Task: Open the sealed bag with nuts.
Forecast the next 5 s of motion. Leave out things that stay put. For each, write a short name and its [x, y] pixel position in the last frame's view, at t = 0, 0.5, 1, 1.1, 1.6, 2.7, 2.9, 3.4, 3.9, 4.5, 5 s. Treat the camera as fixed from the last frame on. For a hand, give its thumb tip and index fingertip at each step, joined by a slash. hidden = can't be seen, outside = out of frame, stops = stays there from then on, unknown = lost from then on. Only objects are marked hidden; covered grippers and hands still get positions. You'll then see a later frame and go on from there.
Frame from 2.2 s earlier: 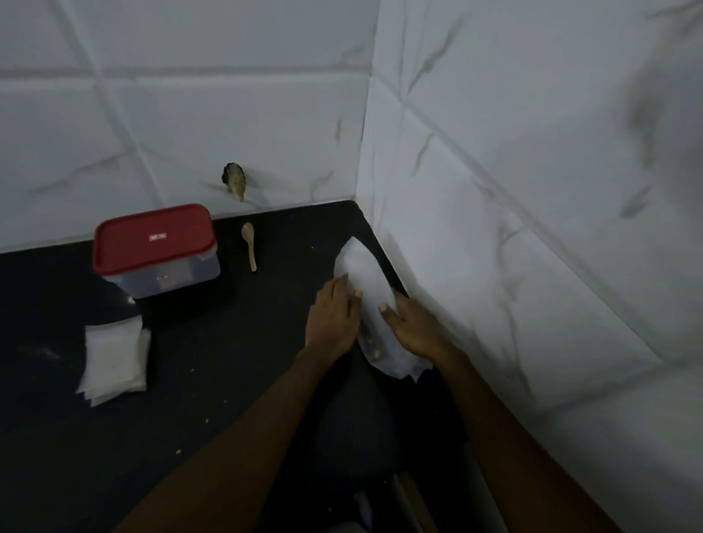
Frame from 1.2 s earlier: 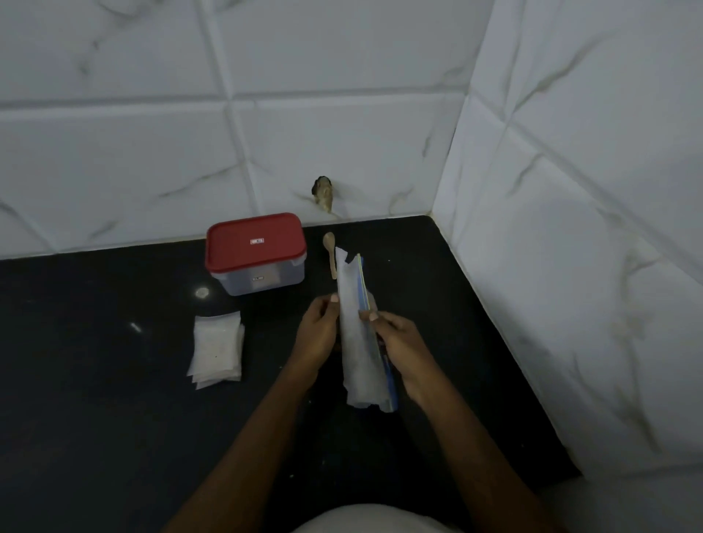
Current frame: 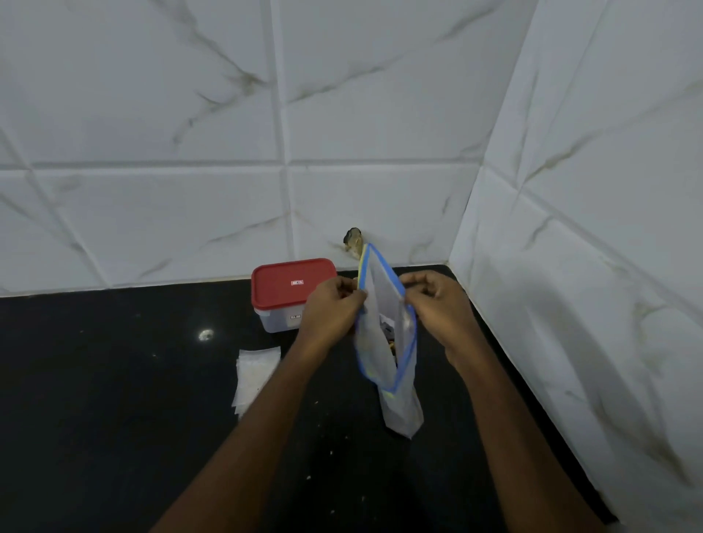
translucent zip bag with nuts: [388, 341] [384, 344] [386, 339] [382, 337] [383, 335] [376, 343] [370, 342] [379, 342] [377, 343] [384, 345] [373, 346]
left hand: [363, 288]/[364, 291] [361, 277]/[362, 299] [355, 271]/[354, 274] [362, 270]/[363, 275] [369, 273]/[374, 285] [382, 357]/[381, 366] [376, 368]/[374, 368] [369, 379]/[368, 355] [344, 361]/[357, 351] [348, 345]/[357, 338] [357, 315]/[364, 328]
right hand: [407, 292]/[399, 280] [400, 258]/[399, 257] [398, 253]/[393, 268] [396, 256]/[386, 274] [400, 290]/[392, 280] [397, 372]/[393, 366] [391, 385]/[387, 369] [415, 365]/[407, 358] [396, 379]/[389, 364] [423, 350]/[409, 347] [391, 309]/[385, 319]

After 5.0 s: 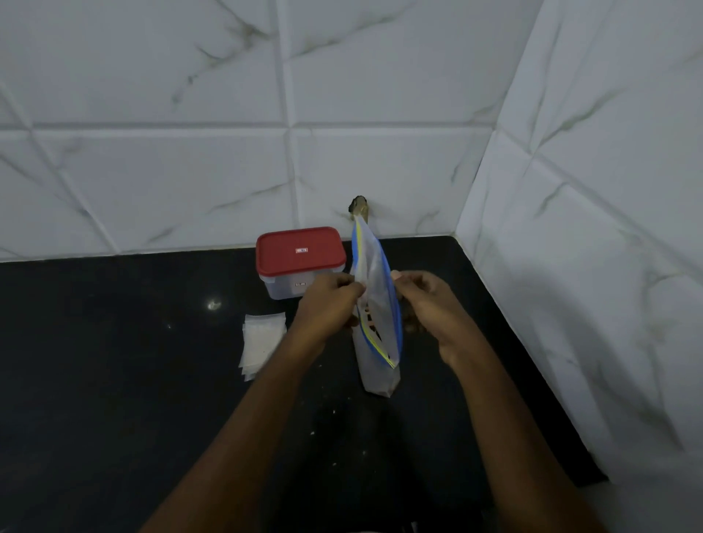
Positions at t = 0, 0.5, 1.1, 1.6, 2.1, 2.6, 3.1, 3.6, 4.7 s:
translucent zip bag with nuts: [376, 310] [374, 307] [370, 311] [370, 313] [365, 313] [369, 304] [356, 304] [370, 304] [372, 306]
left hand: [360, 279]/[367, 293] [360, 266]/[365, 252] [351, 255]/[354, 266] [348, 240]/[350, 246] [346, 256]/[351, 247] [360, 257]/[354, 236] [348, 295]/[352, 290] [358, 322]/[345, 288] [357, 339]/[369, 328]
right hand: [394, 274]/[388, 284] [374, 266]/[371, 261] [372, 251]/[376, 244] [369, 240]/[376, 234] [382, 249]/[373, 256] [387, 256]/[376, 253] [355, 296]/[362, 317] [382, 304]/[375, 316] [401, 340]/[389, 331]

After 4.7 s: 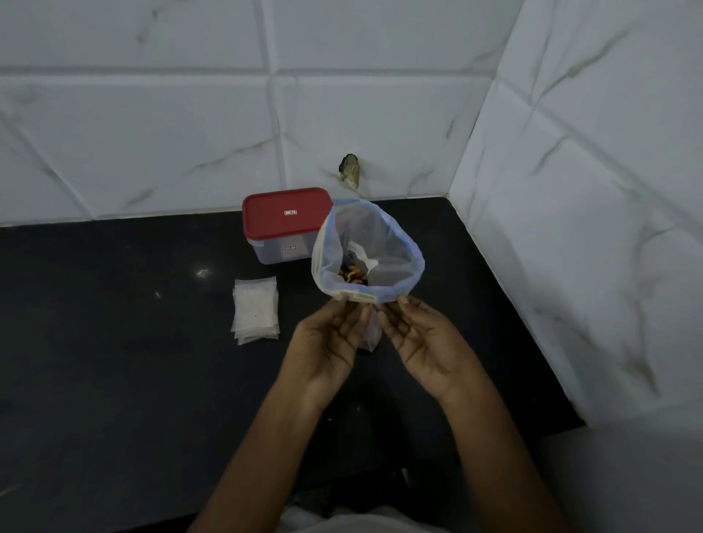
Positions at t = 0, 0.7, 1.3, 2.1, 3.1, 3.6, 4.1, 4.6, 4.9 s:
translucent zip bag with nuts: [366, 267] [355, 276] [342, 281] [343, 286] [336, 275] [341, 272] [340, 265] [329, 275] [337, 271]
left hand: [351, 300]/[362, 289] [324, 262]/[335, 276] [364, 219]/[375, 227] [320, 213]/[319, 217] [324, 246]/[318, 233] [330, 232]/[332, 234] [323, 236]/[333, 234] [320, 276]/[320, 273] [318, 279]/[324, 272]
right hand: [395, 300]/[382, 292] [399, 260]/[378, 277] [367, 244]/[363, 246] [355, 221]/[363, 217] [359, 258]/[360, 261] [359, 251]/[352, 259] [361, 242]/[348, 241] [339, 287]/[338, 288] [348, 287]/[337, 280]

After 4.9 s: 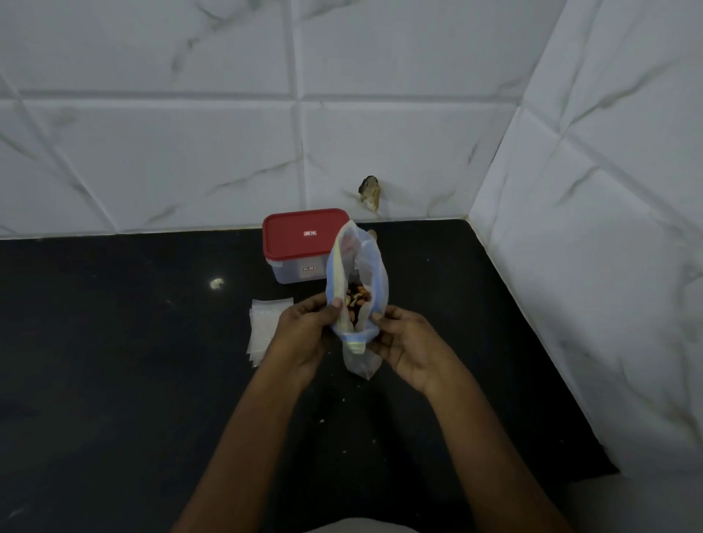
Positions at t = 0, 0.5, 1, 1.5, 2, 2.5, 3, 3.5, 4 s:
left hand: [339, 306]/[344, 299] [351, 333]/[342, 288] [335, 328]/[337, 297] [342, 296]/[352, 301] [343, 271]/[337, 263] [342, 264]/[344, 262] [338, 247]/[338, 248] [344, 251]/[343, 249] [342, 246]/[353, 254]
right hand: [369, 316]/[358, 308] [379, 328]/[372, 326] [402, 327]/[388, 314] [381, 288]/[382, 294] [344, 279]/[360, 255] [347, 267]/[357, 264] [372, 249]/[360, 253] [367, 261]/[368, 250] [376, 244]/[365, 249]

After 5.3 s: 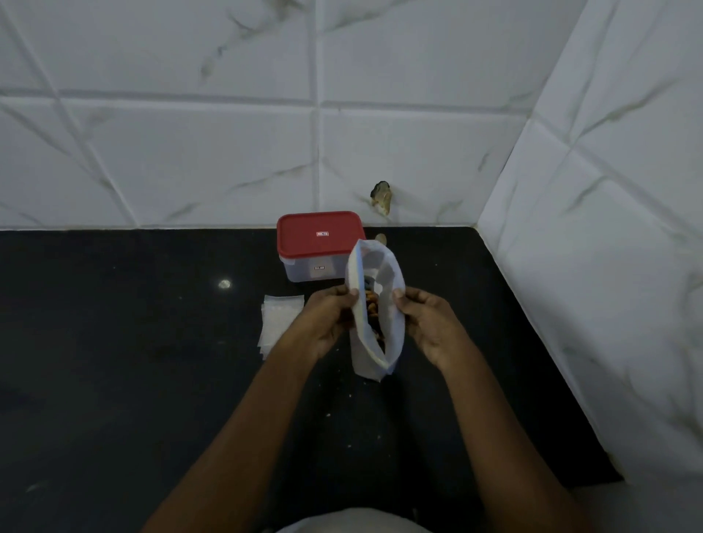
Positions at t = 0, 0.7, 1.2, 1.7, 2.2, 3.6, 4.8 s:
translucent zip bag with nuts: [375, 310] [372, 310] [372, 310] [373, 313] [376, 314] [373, 315] [370, 325]
left hand: [359, 296]/[366, 288] [363, 330]/[365, 321] [352, 324]/[359, 309] [359, 317]/[359, 302] [362, 323]/[356, 303] [365, 337]/[357, 302] [361, 290]/[360, 291]
right hand: [393, 294]/[388, 292] [404, 337]/[398, 334] [412, 330]/[399, 322] [412, 320]/[396, 314] [419, 326]/[409, 315] [396, 342]/[394, 321] [383, 290]/[381, 292]

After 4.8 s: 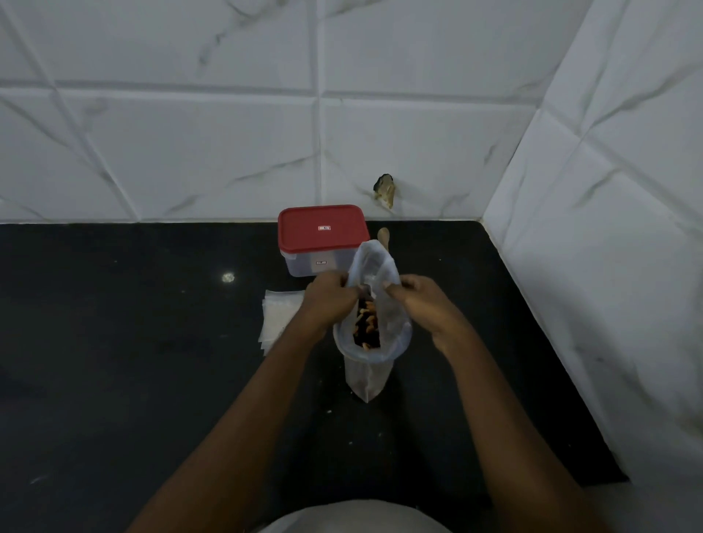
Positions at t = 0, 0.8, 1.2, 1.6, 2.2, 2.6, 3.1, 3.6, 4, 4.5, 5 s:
translucent zip bag with nuts: [371, 322] [364, 320] [369, 317] [372, 312] [372, 305] [374, 306] [372, 309] [374, 306] [376, 301] stops
left hand: [362, 286]/[362, 287] [359, 274]/[356, 270] [355, 262]/[355, 270] [358, 271]/[361, 265] [354, 287]/[347, 273] [353, 283]/[363, 286] [352, 314]/[349, 314] [364, 317]/[353, 289] [349, 310]/[343, 291] [351, 316]/[338, 288] [350, 299]/[347, 289]
right hand: [386, 286]/[383, 288] [378, 257]/[386, 268] [398, 261]/[390, 264] [399, 278]/[395, 275] [393, 301]/[398, 297] [391, 301]/[392, 297] [392, 322]/[395, 319] [391, 324]/[383, 320] [400, 323]/[393, 309] [400, 317]/[395, 304] [409, 310]/[394, 305]

